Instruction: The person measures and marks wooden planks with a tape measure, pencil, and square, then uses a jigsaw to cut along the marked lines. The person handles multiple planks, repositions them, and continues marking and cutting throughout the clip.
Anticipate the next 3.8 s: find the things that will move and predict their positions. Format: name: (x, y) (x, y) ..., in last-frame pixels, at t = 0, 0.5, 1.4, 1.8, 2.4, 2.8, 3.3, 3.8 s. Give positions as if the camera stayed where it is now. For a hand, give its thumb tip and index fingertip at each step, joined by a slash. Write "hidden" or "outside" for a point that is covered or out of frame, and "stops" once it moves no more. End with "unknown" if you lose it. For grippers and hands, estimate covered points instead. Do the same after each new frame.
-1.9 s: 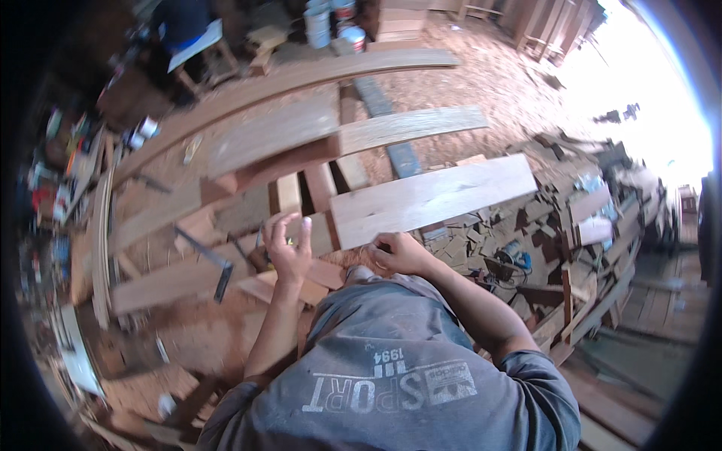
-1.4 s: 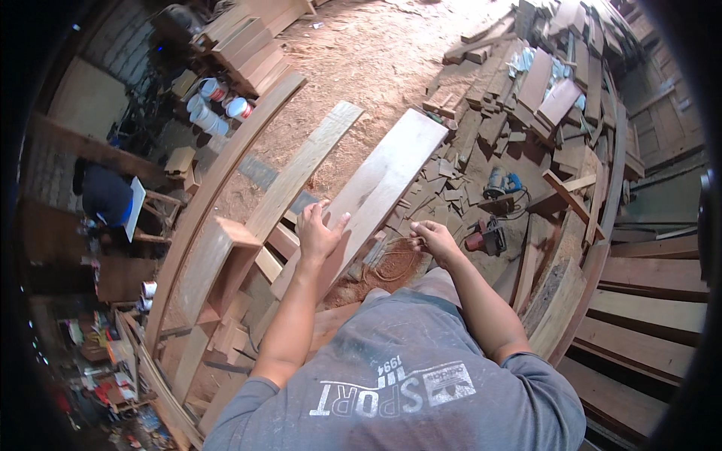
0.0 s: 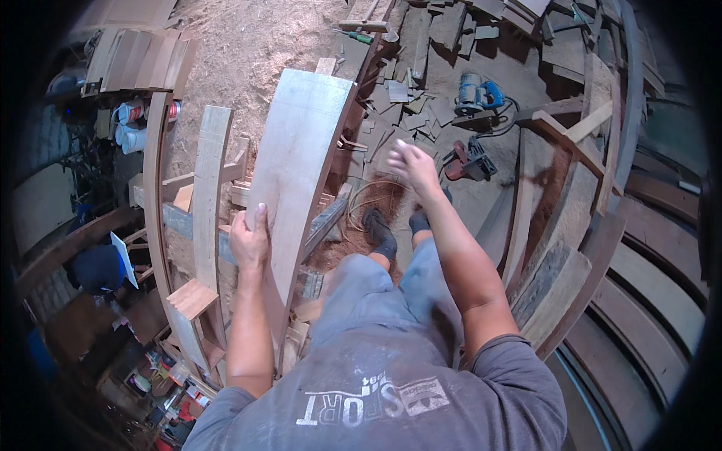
red circular saw: (468, 162) (472, 160) (466, 195) (443, 194) (395, 137) (383, 137) (383, 131) (379, 129)
wide pale plank with dark knot: (291, 180) (243, 177) (289, 191) (289, 217) (284, 226) stops
left hand: (263, 206)/(255, 215) (231, 232)/(229, 228) (272, 200)/(257, 206) (271, 185)/(261, 192) stops
right hand: (399, 144)/(394, 148) (448, 142)/(449, 141) (471, 182)/(471, 190) (458, 209)/(458, 180) (399, 133)/(403, 118) (387, 135)/(388, 122) (389, 129)/(391, 115) (389, 127)/(386, 115)

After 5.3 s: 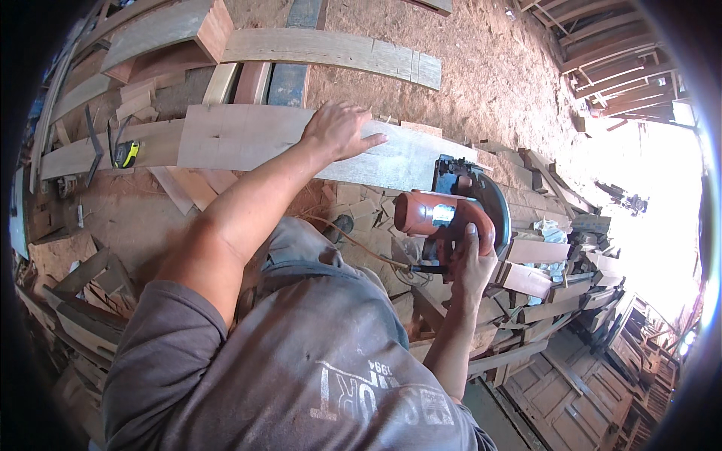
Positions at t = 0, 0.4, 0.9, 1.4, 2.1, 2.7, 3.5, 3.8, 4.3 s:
red circular saw: (455, 214) (455, 208) (457, 199) (458, 190) (460, 175) (461, 160) (460, 278) (441, 294) (427, 294)
wide pale plank with dark knot: (333, 147) (332, 143) (330, 143) (324, 141) (323, 140) (317, 140) (339, 144) (345, 143) (404, 143)
left hand: (386, 140)/(362, 118) (387, 140)/(364, 116) (387, 140)/(366, 116) (385, 140)/(365, 119) (386, 140)/(366, 117) (383, 141)/(366, 119) (372, 138)/(354, 120) (367, 136)/(350, 119) (380, 145)/(369, 115)
right hand: (471, 225)/(467, 221) (470, 219)/(467, 216) (474, 210)/(468, 207) (479, 199)/(470, 202) (481, 183)/(473, 181) (483, 164)/(474, 166) (472, 285)/(469, 278) (450, 295)/(450, 290) (430, 294)/(430, 292)

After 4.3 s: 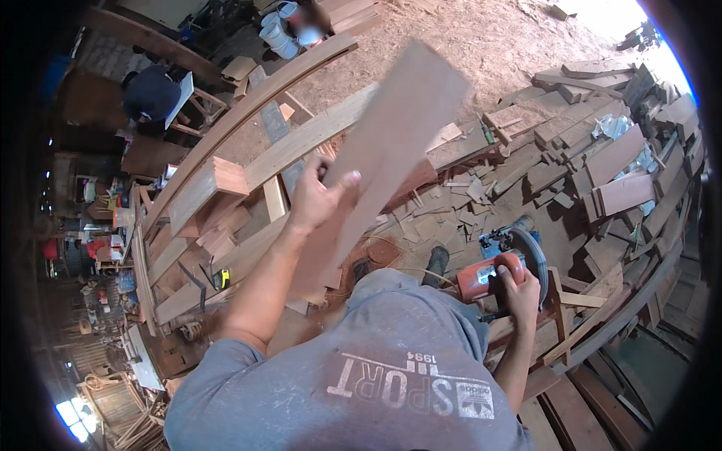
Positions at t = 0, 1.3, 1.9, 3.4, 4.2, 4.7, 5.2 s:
red circular saw: (503, 269) (509, 257) (465, 218) (455, 195) (448, 181) (442, 169) (432, 162)
wide pale plank with dark knot: (372, 163) (380, 185) (373, 189) (366, 193) (364, 193) (360, 194) (357, 197)
left hand: (354, 178)/(335, 165) (352, 212)/(360, 221) (384, 170)/(360, 161) (389, 169)/(365, 159) stops
right hand: (503, 268)/(508, 267) (518, 259)/(519, 251) (474, 220)/(478, 213) (471, 196)/(471, 191) (461, 178)/(465, 180) (457, 167)/(460, 174) (448, 152)/(454, 169)

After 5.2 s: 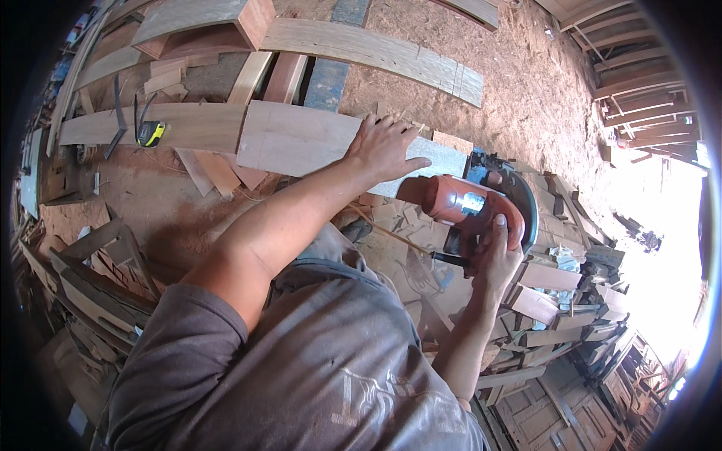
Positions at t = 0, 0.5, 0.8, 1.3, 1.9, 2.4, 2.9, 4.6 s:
red circular saw: (481, 205) (487, 191) (487, 185) (505, 211) (416, 282) (376, 270) (389, 264) (394, 299)
wide pale plank with dark knot: (372, 152) (371, 151) (366, 151) (370, 156) (392, 153) (361, 131) (371, 139) (376, 157)
left hand: (428, 164)/(411, 132) (421, 162)/(411, 133) (407, 162)/(411, 135) (416, 157)/(408, 127) (403, 147)/(388, 119) (372, 133)/(360, 109) (379, 136)/(372, 111) (383, 180)/(391, 148)
right hand: (503, 216)/(490, 227) (508, 200)/(495, 208) (509, 190)/(498, 194) (510, 199)/(505, 196) (421, 278)/(416, 278) (381, 265)/(383, 269) (385, 242)/(384, 245) (430, 172)/(447, 156)

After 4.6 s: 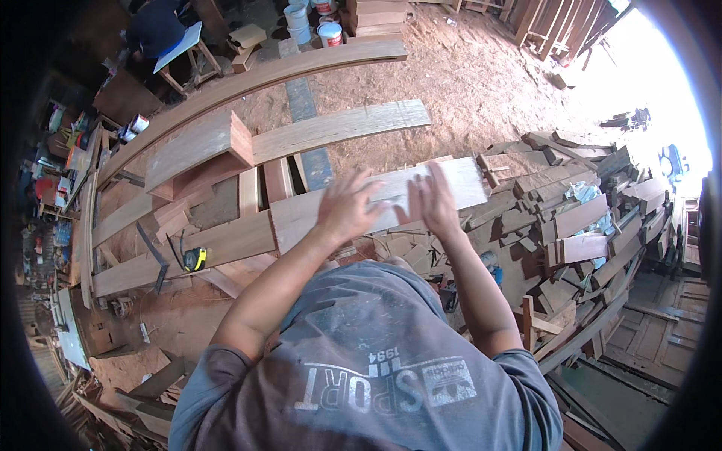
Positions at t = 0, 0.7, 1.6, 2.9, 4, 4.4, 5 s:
dark pencil: (174, 250) (174, 250) (174, 245) (462, 242) (421, 215) (417, 243) (481, 281)
wide pale plank with dark knot: (380, 201) (372, 203) (373, 205) (384, 204) (379, 202) (381, 199) (490, 215)
left hand: (393, 212)/(386, 188) (373, 208)/(365, 187) (181, 258)/(175, 256) (371, 245)/(378, 191) (369, 235)/(352, 185) (360, 245)/(356, 190) (477, 234)/(468, 201)
right hand: (423, 191)/(428, 173) (461, 185)/(464, 171) (424, 258)/(423, 271) (449, 221)/(432, 221) (402, 204)/(400, 197) (406, 216)/(396, 219) (469, 247)/(467, 236)

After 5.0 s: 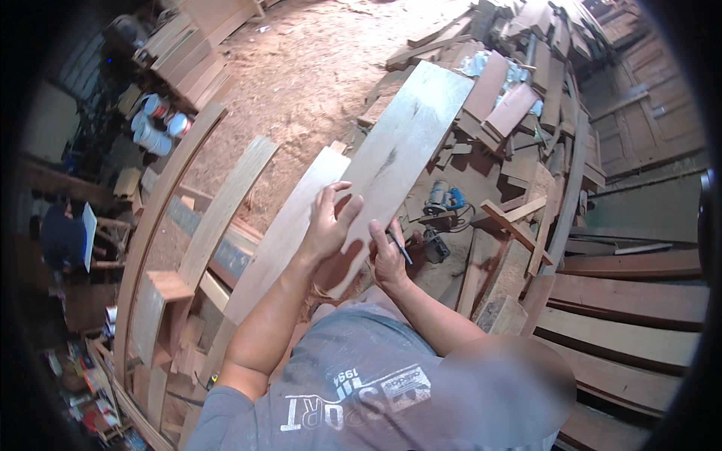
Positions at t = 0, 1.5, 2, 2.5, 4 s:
metal try square with black handle: (194, 401) (194, 401) (190, 400) (193, 399) (328, 190)
dark pencil: (400, 248) (428, 179) (404, 191) (400, 212) (437, 168)
wide pale plank with dark knot: (389, 169) (491, 106) stops
left hand: (366, 212)/(343, 187) (217, 322)/(216, 324) (209, 397)/(201, 402) (210, 397)/(210, 403) (286, 185)/(285, 182)
right hand: (374, 224)/(371, 213) (412, 160)/(408, 161) (380, 174)/(382, 170) (367, 192)/(373, 196) (427, 146)/(398, 164)

